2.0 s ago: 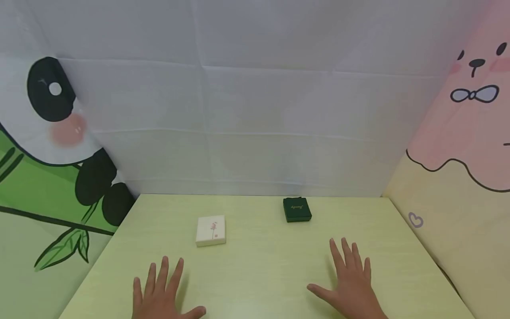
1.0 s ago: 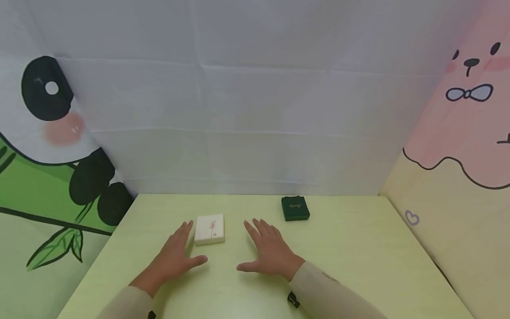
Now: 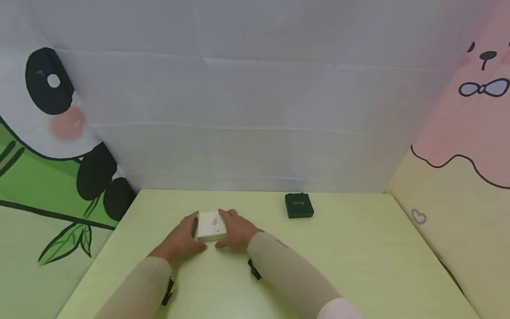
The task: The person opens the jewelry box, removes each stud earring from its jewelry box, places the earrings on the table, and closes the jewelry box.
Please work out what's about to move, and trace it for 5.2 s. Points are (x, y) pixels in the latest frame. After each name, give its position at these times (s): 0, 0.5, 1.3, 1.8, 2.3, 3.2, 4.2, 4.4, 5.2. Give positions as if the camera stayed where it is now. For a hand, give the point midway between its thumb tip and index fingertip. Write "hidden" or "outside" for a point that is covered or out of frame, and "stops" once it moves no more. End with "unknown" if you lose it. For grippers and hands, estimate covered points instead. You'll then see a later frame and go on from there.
white jewelry box base with black insert: (212, 238) (209, 237) (224, 243) (243, 253) (252, 265) (258, 267) stops
white box lid with pink flower: (212, 224) (210, 223) (225, 228) (244, 238) (253, 248) (260, 251) stops
left hand: (196, 227) (197, 225) (210, 231) (228, 239) (237, 248) (243, 250) stops
right hand: (211, 226) (210, 222) (223, 227) (241, 236) (251, 247) (256, 249) (250, 250) stops

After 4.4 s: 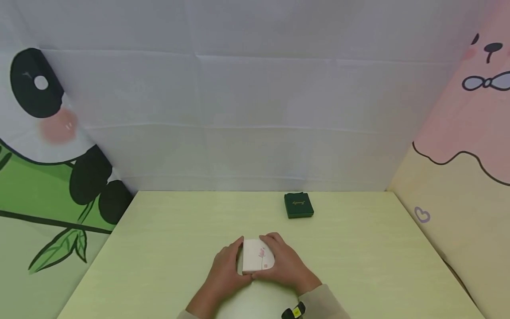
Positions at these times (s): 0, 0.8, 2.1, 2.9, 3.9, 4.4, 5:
white jewelry box base with black insert: (256, 271) (256, 272) (254, 270) (254, 268) (259, 257) stops
white box lid with pink flower: (257, 254) (257, 255) (257, 253) (262, 250) (290, 233) (303, 230) (306, 229)
right hand: (249, 253) (249, 253) (249, 251) (253, 246) (280, 232) (293, 229) (297, 228)

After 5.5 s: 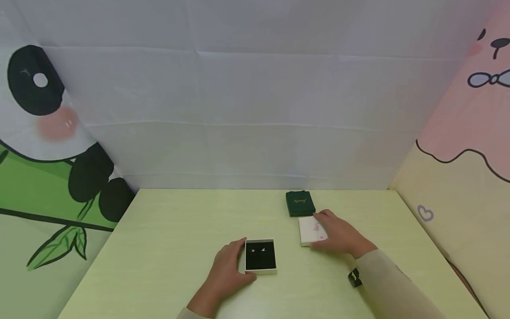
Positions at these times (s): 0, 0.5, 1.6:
white box lid with pink flower: (313, 229) (325, 228) (332, 222)
right hand: (304, 229) (317, 228) (325, 223)

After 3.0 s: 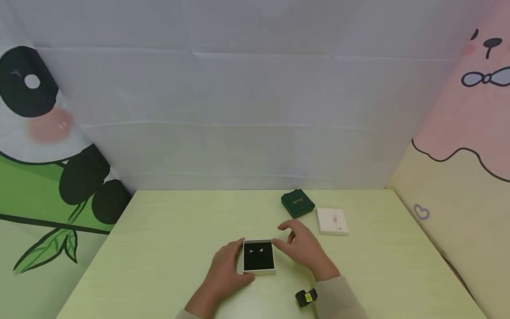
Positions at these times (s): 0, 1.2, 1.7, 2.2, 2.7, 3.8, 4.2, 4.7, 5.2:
small silver stud earring: (261, 250) (261, 250) (261, 250) (261, 250) (261, 250) (261, 250) (262, 250) (263, 251) (283, 236)
right hand: (269, 234) (254, 248) (253, 249) (253, 249) (253, 250) (255, 251) (255, 252) (257, 251) (277, 237)

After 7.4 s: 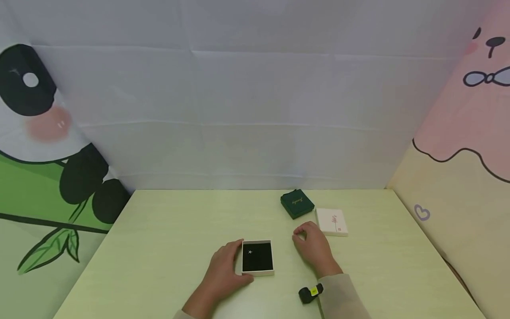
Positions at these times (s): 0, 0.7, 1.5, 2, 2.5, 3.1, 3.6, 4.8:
right hand: (287, 234) (287, 232) (260, 238) (252, 242) (246, 245) (240, 246) stops

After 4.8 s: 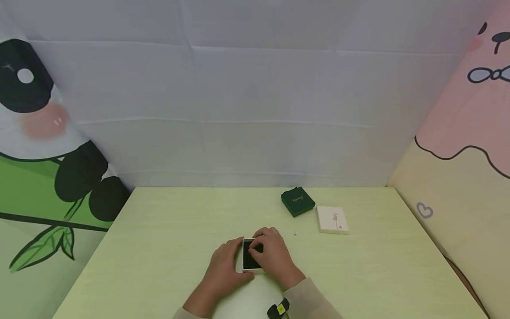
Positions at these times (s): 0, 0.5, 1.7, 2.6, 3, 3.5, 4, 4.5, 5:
white jewelry box base with black insert: (252, 258) (252, 257) (254, 257) (258, 255) (258, 255) (258, 255) (262, 246) stops
small silver stud earring: (250, 249) (251, 248) (252, 246) (285, 232) (297, 228) (298, 230) (300, 222) stops
right hand: (243, 248) (244, 248) (246, 247) (279, 232) (291, 228) (293, 230) (295, 223) stops

